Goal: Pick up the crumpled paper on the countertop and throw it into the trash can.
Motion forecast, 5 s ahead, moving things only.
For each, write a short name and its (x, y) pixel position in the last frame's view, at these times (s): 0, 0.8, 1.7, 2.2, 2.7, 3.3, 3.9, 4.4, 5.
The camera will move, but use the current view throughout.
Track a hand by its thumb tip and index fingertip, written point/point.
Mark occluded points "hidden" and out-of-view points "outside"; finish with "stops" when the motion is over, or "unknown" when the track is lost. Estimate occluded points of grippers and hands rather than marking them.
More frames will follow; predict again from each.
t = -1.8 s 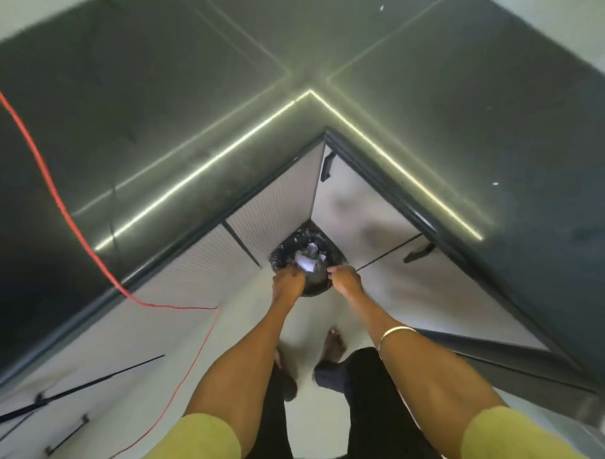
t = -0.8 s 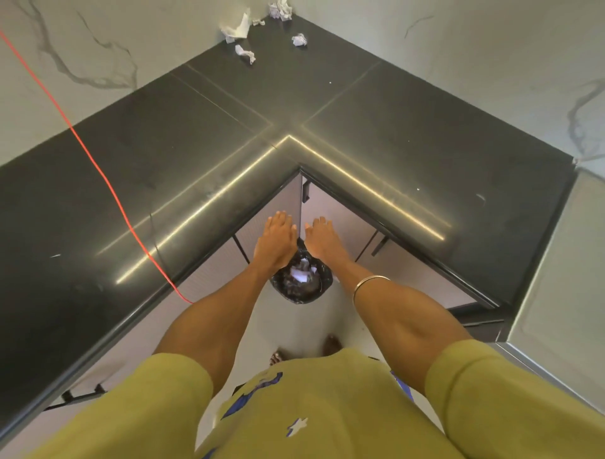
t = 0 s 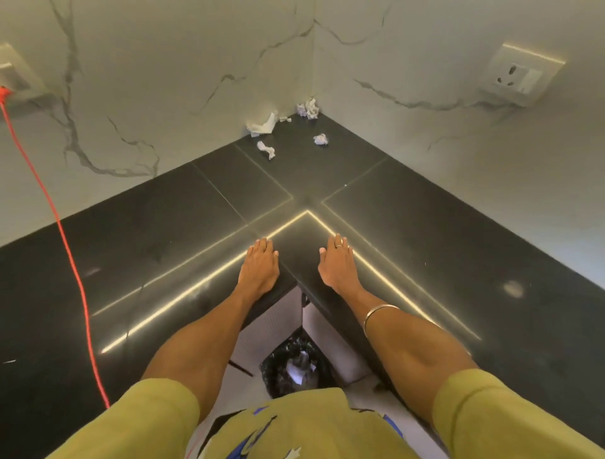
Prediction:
small twisted paper piece: (267, 150) (267, 150) (267, 150) (253, 147) (263, 148) (262, 150) (265, 147) hidden hidden
small crumpled paper ball: (320, 140) (320, 140) (320, 140) (311, 140) (270, 143) (270, 156) (273, 154) hidden hidden
large folded white paper: (262, 126) (262, 126) (262, 126) (262, 126) (262, 126) (261, 127) (281, 142) (271, 139) (282, 137)
left hand: (274, 252)/(269, 242) (287, 202)/(284, 192) (279, 148)/(273, 140) (254, 140)/(254, 134) (260, 137)/(270, 131) (258, 134)/(262, 135) (263, 133)/(266, 136) (262, 129)/(272, 133) (273, 133)/(275, 136)
right hand: (326, 250)/(335, 236) (340, 201)/(350, 191) (316, 144)/(323, 132) (308, 138)/(313, 135) (265, 143)/(267, 137) (270, 130)/(264, 121) (290, 139)/(287, 138) (272, 133)/(272, 133) (285, 128)/(281, 122)

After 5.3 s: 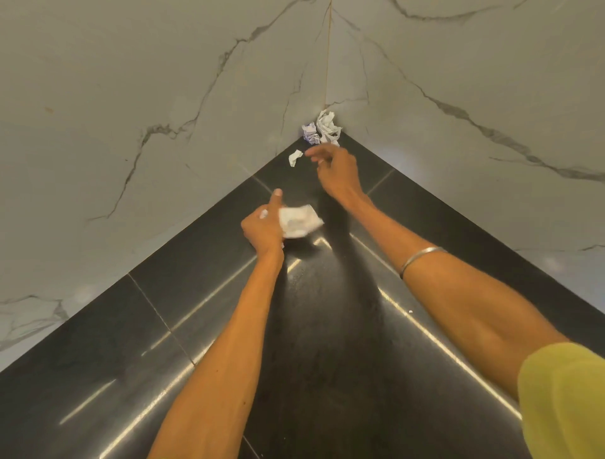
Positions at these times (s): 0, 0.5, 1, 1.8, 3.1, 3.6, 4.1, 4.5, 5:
large folded white paper: (299, 221) (307, 232) (304, 221) (259, 222) (271, 221) (269, 219) (262, 226) (255, 220) (260, 221)
crumpled white paper wad: (327, 124) (327, 124) (327, 124) (327, 124) (317, 148) (288, 205) (281, 222) (275, 235) (276, 233)
small crumpled white paper: (330, 140) (326, 142) (309, 175) hidden hidden hidden hidden hidden hidden
left hand: (280, 194)/(285, 213) (280, 199)/(290, 220) (275, 195)/(285, 220) (251, 204)/(275, 210) (289, 211)/(283, 212) (274, 203)/(277, 204) (246, 207)/(278, 207) (276, 213)/(272, 212) (278, 215)/(275, 214)
right hand: (328, 165)/(308, 154) (327, 166)/(327, 134) (301, 177)/(304, 172) (262, 216)/(260, 202) (315, 165)/(314, 155) (294, 218)/(290, 212) (274, 237)/(265, 242) (280, 241)/(271, 238) (303, 162)/(296, 135)

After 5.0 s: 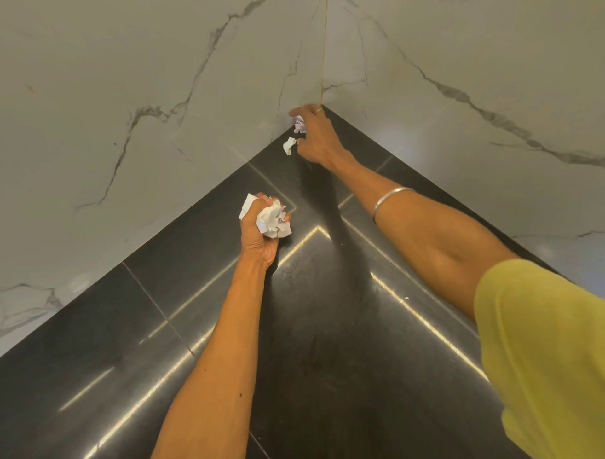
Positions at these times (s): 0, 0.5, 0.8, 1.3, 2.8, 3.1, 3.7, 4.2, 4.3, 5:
large folded white paper: (255, 208) (255, 208) (256, 207) (255, 208) (265, 246) (284, 306) (322, 458) outside outside outside
tiny white paper scrap: (289, 146) (289, 146) (280, 158) (288, 172) (305, 240) (343, 356) hidden hidden hidden hidden
crumpled white paper wad: (272, 220) (273, 220) (273, 220) (274, 220) (284, 258) (308, 337) outside outside outside outside
crumpled purple-marked paper: (300, 124) (299, 125) (302, 136) (307, 156) (312, 242) (347, 334) outside hidden hidden hidden
left hand: (273, 202)/(270, 201) (273, 201)/(273, 200) (275, 201)/(273, 200) (275, 200)/(275, 200) (286, 234)/(285, 245) (317, 297)/(311, 292) (383, 455)/(368, 413) outside outside outside
right hand: (300, 148)/(293, 119) (278, 151)/(287, 127) (293, 161)/(293, 155) (307, 163)/(303, 157) (306, 226)/(304, 231) (331, 300)/(329, 301) (396, 447)/(368, 438) outside outside outside

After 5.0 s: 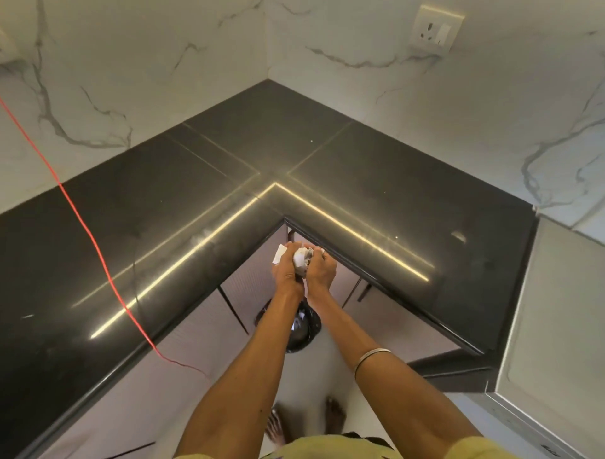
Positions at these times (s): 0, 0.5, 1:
large folded white paper: (282, 254) (282, 306) (289, 322)
crumpled white paper wad: (302, 259) (297, 309) (291, 322)
left hand: (303, 244)/(297, 250) (300, 294)/(295, 300) (286, 313)/(286, 325)
right hand: (316, 253)/(305, 251) (308, 300)/(300, 302) (298, 320)/(295, 319)

